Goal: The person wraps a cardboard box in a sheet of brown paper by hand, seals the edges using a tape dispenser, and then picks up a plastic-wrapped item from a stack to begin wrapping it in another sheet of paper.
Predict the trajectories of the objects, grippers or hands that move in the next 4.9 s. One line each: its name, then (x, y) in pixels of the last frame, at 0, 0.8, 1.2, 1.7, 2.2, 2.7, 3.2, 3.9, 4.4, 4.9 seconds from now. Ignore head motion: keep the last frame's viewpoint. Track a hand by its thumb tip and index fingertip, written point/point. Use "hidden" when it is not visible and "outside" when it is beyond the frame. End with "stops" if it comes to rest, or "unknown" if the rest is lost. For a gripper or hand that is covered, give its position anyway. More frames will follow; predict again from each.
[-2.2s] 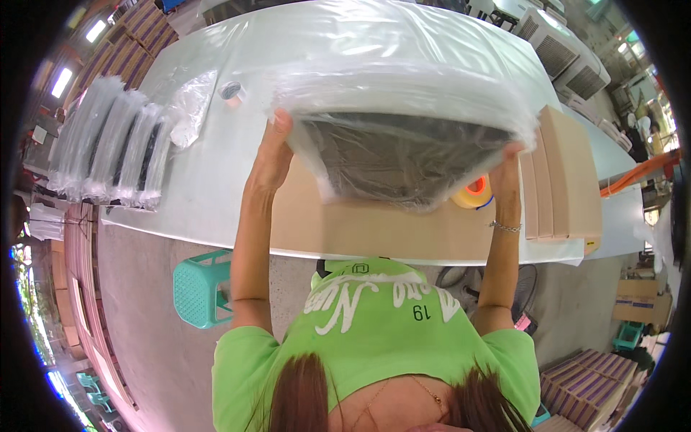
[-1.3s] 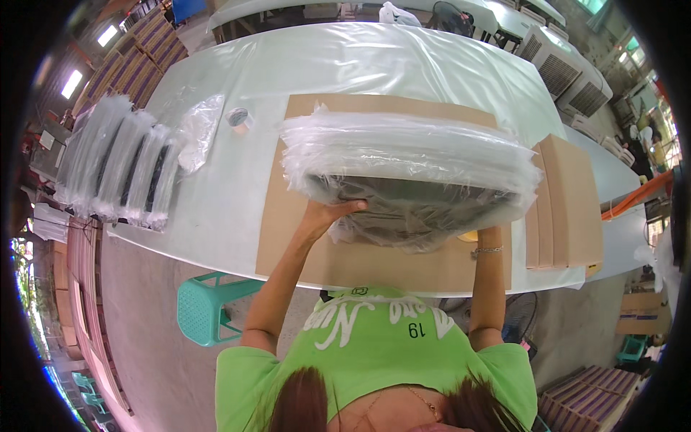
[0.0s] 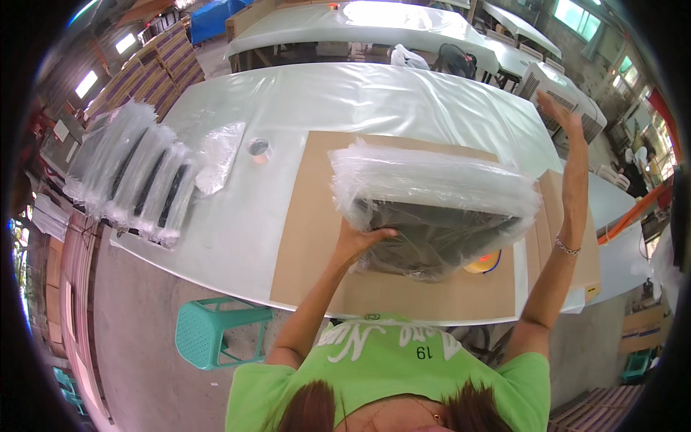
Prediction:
stack of black items in clear plastic sleeves: (432, 211) (409, 220) (387, 219) (412, 215) (414, 220) (424, 202) (425, 207) (411, 208) (422, 213) (408, 208)
left hand: (394, 232)/(368, 195) (408, 222)/(376, 167) (406, 219)/(375, 166) (406, 219)/(376, 168) (404, 222)/(372, 169) (401, 225)/(365, 173) (393, 228)/(361, 183) (373, 233)/(363, 217) (382, 242)/(366, 224) (363, 235)/(358, 218)
right hand: (568, 117)/(536, 98) (375, 150)/(355, 116) (359, 184)/(348, 133) (488, 193)/(488, 138) (464, 203)/(478, 174) (469, 221)/(473, 206) (467, 229)/(473, 218) (465, 251)/(465, 240) (497, 226)/(475, 214) (496, 209)/(473, 195)

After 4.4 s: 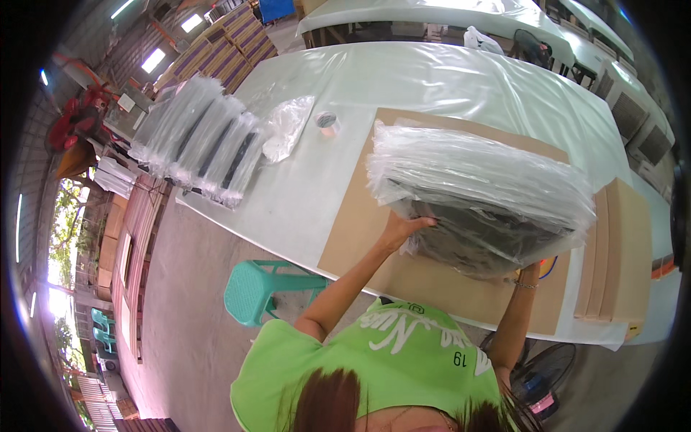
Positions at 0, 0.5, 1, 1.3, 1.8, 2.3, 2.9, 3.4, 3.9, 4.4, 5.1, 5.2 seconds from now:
stack of black items in clear plastic sleeves: (480, 200) (470, 192) (474, 193) (466, 191) (452, 185) (464, 187) (462, 182) (479, 188) (474, 200) (473, 203) (473, 195) (468, 186)
left hand: (432, 222)/(421, 202) (415, 212)/(413, 195) (414, 216)/(410, 194) (412, 216)/(409, 197) (398, 195)/(401, 187) (406, 188)/(400, 166) (411, 190)/(409, 170) (430, 209)/(424, 183) (430, 217)/(418, 189) (425, 234)/(418, 215) (421, 233)/(417, 223) (423, 225)/(413, 211)
right hand: (556, 228)/(536, 211) (555, 208)/(534, 188) (563, 210)/(543, 186) (517, 221)/(527, 193) (508, 240)/(549, 218) (443, 244)/(443, 234) (508, 246)/(558, 227) (504, 252)/(521, 233) (495, 249)/(508, 231) (495, 254)/(501, 241) (497, 253)/(509, 239) (499, 240)/(513, 227)

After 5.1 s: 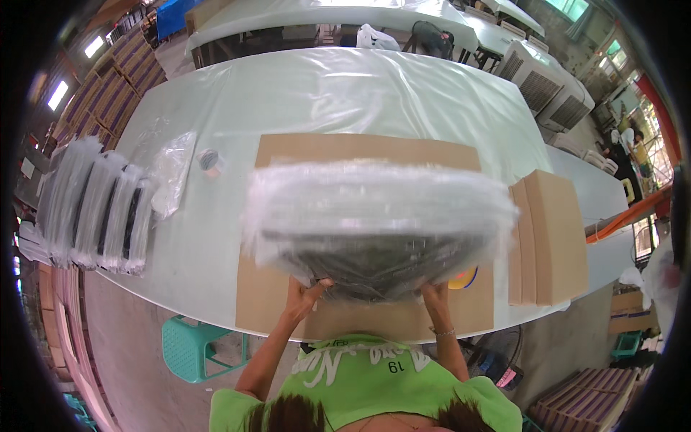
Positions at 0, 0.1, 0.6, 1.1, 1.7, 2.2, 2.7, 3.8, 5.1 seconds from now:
stack of black items in clear plastic sleeves: (378, 232) (371, 227) (370, 235) (374, 230) (375, 229) (370, 244) (370, 244) (375, 242) (379, 235)
left hand: (330, 281)/(323, 267) (329, 275)/(316, 258) (339, 240)/(334, 239) (342, 223)/(337, 226) (340, 224)/(338, 227) (294, 247)/(284, 236) (303, 302)/(296, 286) (333, 290)/(324, 286) (321, 271)/(318, 266)
right hand: (415, 279)/(426, 260) (415, 270)/(428, 249) (406, 235)/(403, 238) (422, 215)/(413, 222) (410, 211)/(407, 215) (434, 244)/(442, 225) (448, 300)/(449, 288) (417, 290)/(424, 285) (435, 264)/(424, 276)

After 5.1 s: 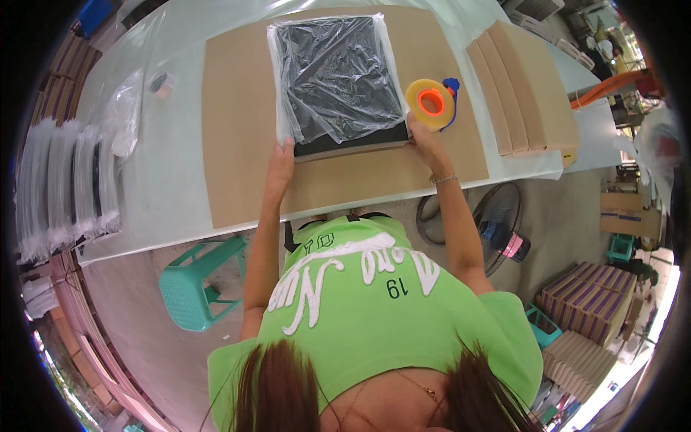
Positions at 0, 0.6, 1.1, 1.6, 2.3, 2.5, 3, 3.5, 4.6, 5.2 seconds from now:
stack of black items in clear plastic sleeves: (339, 83) (333, 83) (334, 83) (331, 88) (335, 87) (326, 90) (332, 90) (335, 82) stops
left hand: (287, 136)/(285, 140) (290, 143)/(289, 154) (257, 123)/(259, 127) (274, 66)/(276, 80) (281, 61)/(284, 77) (268, 66)/(269, 82) (277, 58)/(281, 74) (253, 129)/(268, 133) (293, 135)/(290, 137) (239, 157)/(246, 152)
right hand: (408, 110)/(399, 126) (395, 121)/(392, 136) (408, 116)/(413, 114) (372, 49)/(364, 63) (377, 50)/(367, 63) (375, 45)/(361, 61) (376, 52)/(369, 68) (417, 130)/(413, 126) (397, 128)/(393, 142) (453, 145)/(457, 144)

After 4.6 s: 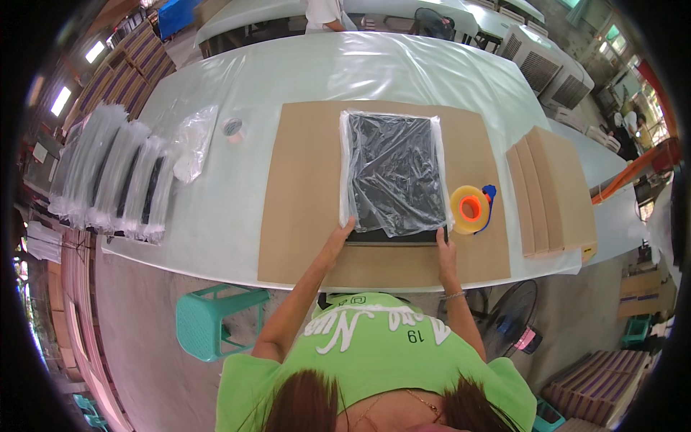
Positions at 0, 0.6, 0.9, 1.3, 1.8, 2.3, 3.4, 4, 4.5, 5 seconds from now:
tape roll on blue and orange dispenser: (471, 208) (471, 208) (471, 207) (477, 208) (573, 200) (574, 206) (581, 208) stops
sheet of brown paper: (384, 191) (384, 191) (384, 191) (384, 191) (384, 191) (381, 194) (388, 192) (385, 194) (392, 204) (383, 203)
left hand: (350, 217)/(345, 217) (299, 224)/(304, 221) (338, 240)/(344, 232) (427, 305)/(439, 300) (493, 289)/(505, 277) (496, 284)/(507, 268) (489, 264)/(478, 265) (475, 275)/(470, 268) (361, 209)/(358, 209) (349, 179)/(346, 173)
right hand: (440, 228)/(434, 240) (485, 247)/(488, 245) (479, 209)/(492, 216) (479, 214)/(491, 217) (579, 206)/(582, 208) (583, 208)/(587, 210) (522, 206)/(518, 198) (492, 169)/(492, 165) (484, 179)/(494, 171) (452, 178)/(463, 172)

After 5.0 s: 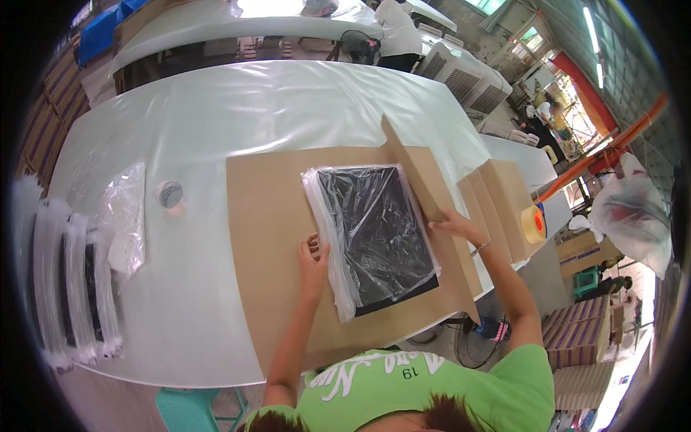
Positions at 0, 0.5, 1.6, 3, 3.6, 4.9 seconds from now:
stack of black items in clear plastic sleeves: (373, 235) (356, 236) (348, 236) (351, 239) stops
sheet of brown paper: (348, 254) (332, 256) (320, 254) (325, 254) (322, 256) (319, 258)
left hand: (326, 245)/(318, 237) (348, 243)/(321, 229) (351, 251)/(347, 224) (356, 241)/(322, 221) stops
right hand: (429, 226)/(432, 215) (392, 237)/(398, 235) (375, 239)/(379, 238) (369, 230)/(372, 230) (370, 233)/(373, 229) (368, 240)/(366, 236)

